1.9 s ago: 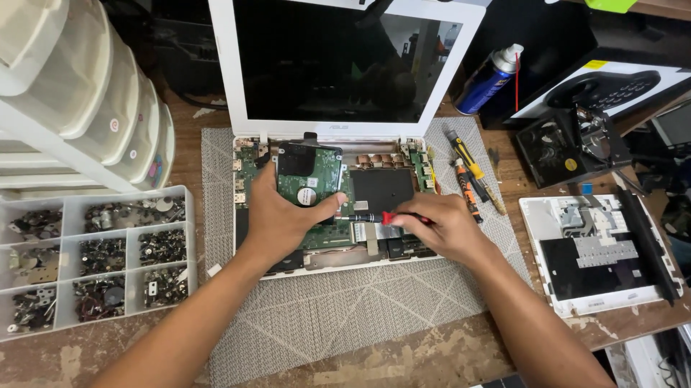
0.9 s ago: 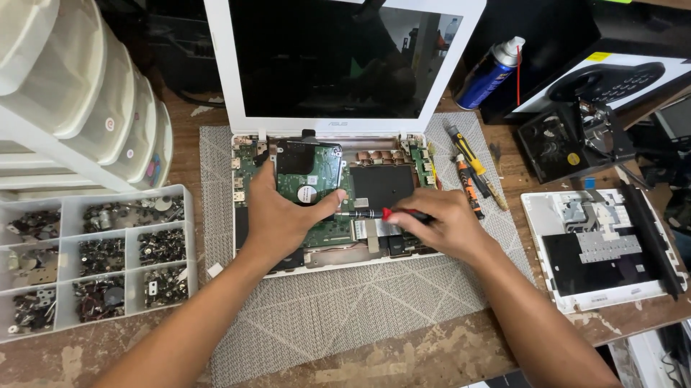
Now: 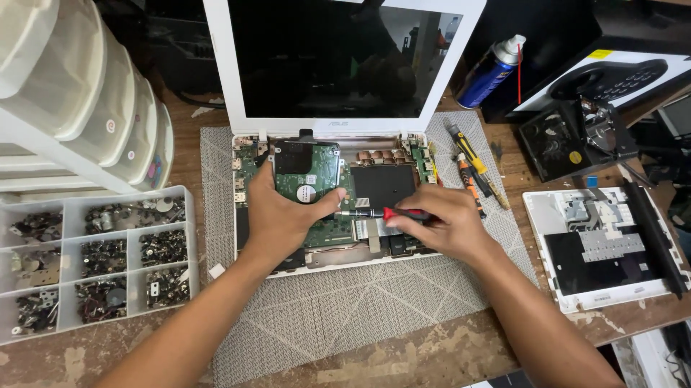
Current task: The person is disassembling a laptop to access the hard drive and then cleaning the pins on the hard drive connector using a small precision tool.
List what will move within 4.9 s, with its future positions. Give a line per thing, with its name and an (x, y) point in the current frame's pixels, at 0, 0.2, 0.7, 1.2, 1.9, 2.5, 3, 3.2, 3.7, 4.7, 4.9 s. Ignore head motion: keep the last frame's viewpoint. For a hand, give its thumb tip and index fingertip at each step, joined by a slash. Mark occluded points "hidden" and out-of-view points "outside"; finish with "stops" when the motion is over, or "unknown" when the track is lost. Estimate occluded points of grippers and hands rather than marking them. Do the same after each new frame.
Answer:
red and black screwdriver: (392, 213) (392, 214) (390, 214) (389, 212) (390, 214) (389, 212) (433, 193) (435, 192) (427, 186) (433, 200) (434, 199)
right hand: (386, 219)/(393, 212) (383, 224)/(390, 205) (385, 217)/(387, 209) (385, 219)/(387, 211) (384, 219)/(382, 206) (385, 218)/(383, 207) (420, 197)/(411, 187) (417, 192)/(409, 178) (415, 185)/(409, 181) (410, 190)/(410, 193) (411, 188)/(410, 191)

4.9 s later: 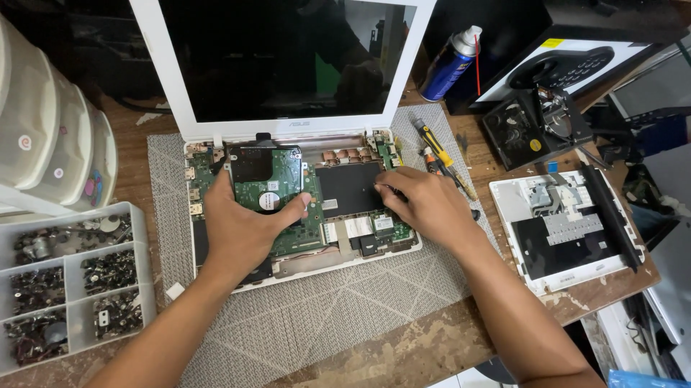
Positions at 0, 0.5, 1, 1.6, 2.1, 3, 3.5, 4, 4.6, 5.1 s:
green and black hard drive: (267, 184) (267, 184) (266, 185) (267, 185) (260, 185) (263, 184) (267, 184) (283, 197) (311, 214) (301, 201)
red and black screwdriver: (402, 196) (400, 196) (400, 196) (395, 197) (450, 153) hidden hidden (468, 172) stops
thin metal drive bracket: (302, 183) (302, 183) (302, 183) (304, 184) (299, 184) (305, 186) (306, 187) (322, 202) (347, 226) (364, 212)
left hand: (303, 204)/(270, 177) (303, 202)/(269, 173) (305, 202)/(267, 173) (303, 199)/(265, 170) (302, 203)/(263, 173) (304, 205)/(264, 177) (300, 208)/(268, 174) (322, 222)/(290, 190) (339, 248)/(321, 206) (331, 240)/(305, 192)
right hand: (377, 187)/(377, 189) (376, 187)/(376, 191) (382, 192)/(383, 191) (376, 197)/(376, 189) (444, 147)/(438, 116) (452, 150)/(445, 140) (433, 174)/(439, 168) (376, 202)/(373, 197) (354, 224)/(351, 230) (376, 203)/(369, 213)

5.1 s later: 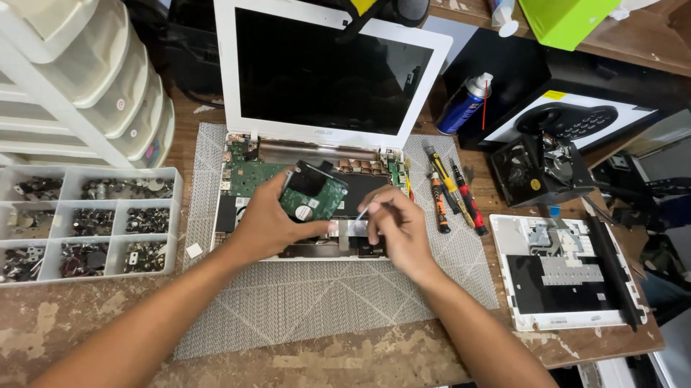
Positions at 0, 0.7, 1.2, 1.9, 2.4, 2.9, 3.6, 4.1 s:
green and black hard drive: (312, 196) (277, 172) (270, 169) (266, 182) (271, 181) (255, 182) stops
thin metal drive bracket: (364, 211) (375, 214) (370, 218) (364, 222) (363, 221) (360, 218) (356, 229) (357, 223)
left hand: (330, 228)/(316, 185) (301, 187)/(263, 136) (292, 199)/(249, 136) (273, 206)/(256, 150) (273, 205)/(264, 159) (311, 224)/(320, 172) (352, 269)/(373, 198) (351, 259)/(367, 190)
right hand: (375, 205)/(368, 213) (389, 195)/(386, 204) (384, 198)/(380, 208) (376, 203)/(373, 214) (374, 204)/(372, 214) (374, 203)/(369, 209) (365, 216)/(357, 216) (368, 208)/(360, 215)

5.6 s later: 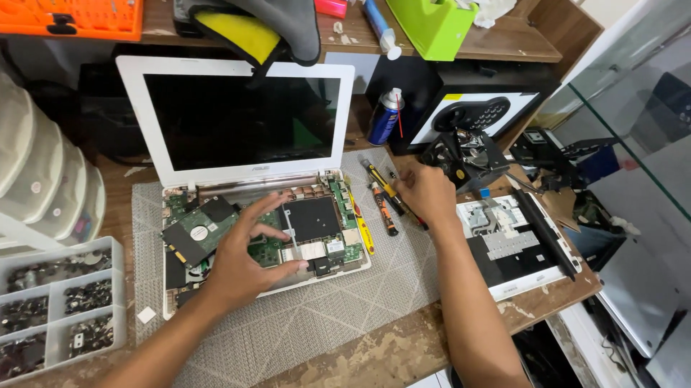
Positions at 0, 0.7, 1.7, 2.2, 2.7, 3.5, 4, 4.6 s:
thin metal drive bracket: (292, 231) (291, 227) (286, 228) (276, 237) (278, 240) (279, 241) (279, 243) (280, 232)
small yellow brush: (361, 221) (370, 221) (331, 186) (289, 212) (278, 213) (283, 215) (276, 226) (266, 245)
left hand: (303, 265)/(276, 193) (303, 263)/(274, 193) (293, 268)/(268, 192) (275, 276)/(274, 194) (276, 283)/(277, 196) (277, 282)/(272, 191) (278, 282)/(274, 191) (280, 272)/(267, 188)
right hand: (398, 185)/(403, 179) (359, 202)/(362, 199) (345, 200)/(348, 194) (324, 222)/(317, 221) (316, 222)/(313, 222) (324, 223)/(317, 221) (315, 233)/(309, 232) (306, 251)/(299, 251)

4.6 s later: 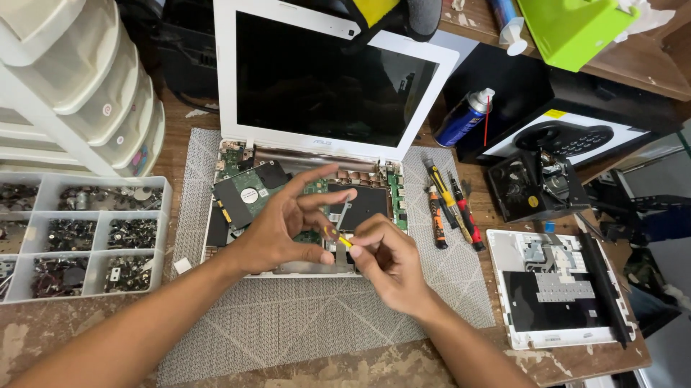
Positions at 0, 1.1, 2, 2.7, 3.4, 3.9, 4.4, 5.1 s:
thin metal drive bracket: (340, 221) (330, 211) (335, 207) (340, 219) (342, 230) (340, 229) (333, 221) (348, 233)
small yellow brush: (347, 244) (342, 248) (349, 238) (350, 241) (359, 220) (364, 213) stops
left hand: (332, 265)/(335, 169) (335, 257)/(321, 165) (340, 254)/(326, 168) (338, 264)/(331, 173) (336, 273)/(335, 171) (331, 272)/(336, 170) (325, 254)/(335, 165) (338, 275)/(346, 178)
right hand: (358, 246)/(351, 244) (351, 256)/(345, 254) (359, 246)/(354, 244) (359, 248)/(355, 246) (367, 226)/(365, 227) (370, 220)/(370, 222) stops

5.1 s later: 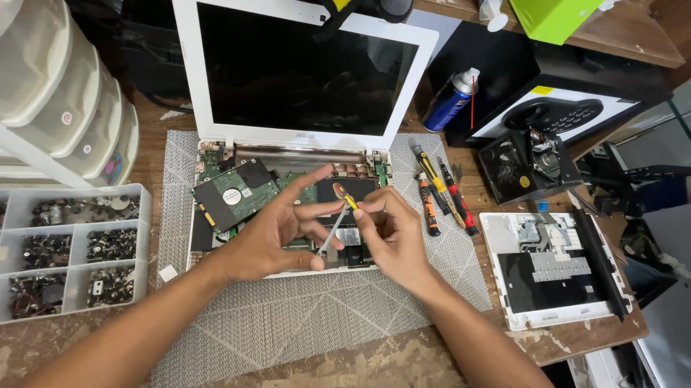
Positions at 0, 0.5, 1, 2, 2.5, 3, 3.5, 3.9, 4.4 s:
thin metal drive bracket: (333, 230) (323, 219) (327, 222) (327, 212) (319, 200) (315, 199) (320, 201) (310, 199) (316, 207)
small yellow brush: (352, 203) (354, 204) (354, 204) (338, 228) (332, 235) (334, 238) (340, 222) (339, 227) (343, 243)
left hand: (325, 273)/(328, 172) (319, 257)/(321, 161) (323, 265)/(324, 166) (322, 255)/(308, 156) (326, 243)/(302, 154) (320, 235)/(297, 150) (328, 246)/(301, 156) (328, 232)/(284, 167) (334, 246)/(298, 185)
right hand: (361, 211)/(358, 212) (363, 210)/(361, 210) (363, 212)/(361, 213) (346, 233)/(344, 235) (342, 242)/(340, 241) (342, 241)/(341, 241) (350, 230)/(347, 229) (348, 238)/(342, 239) (342, 236)/(337, 241)

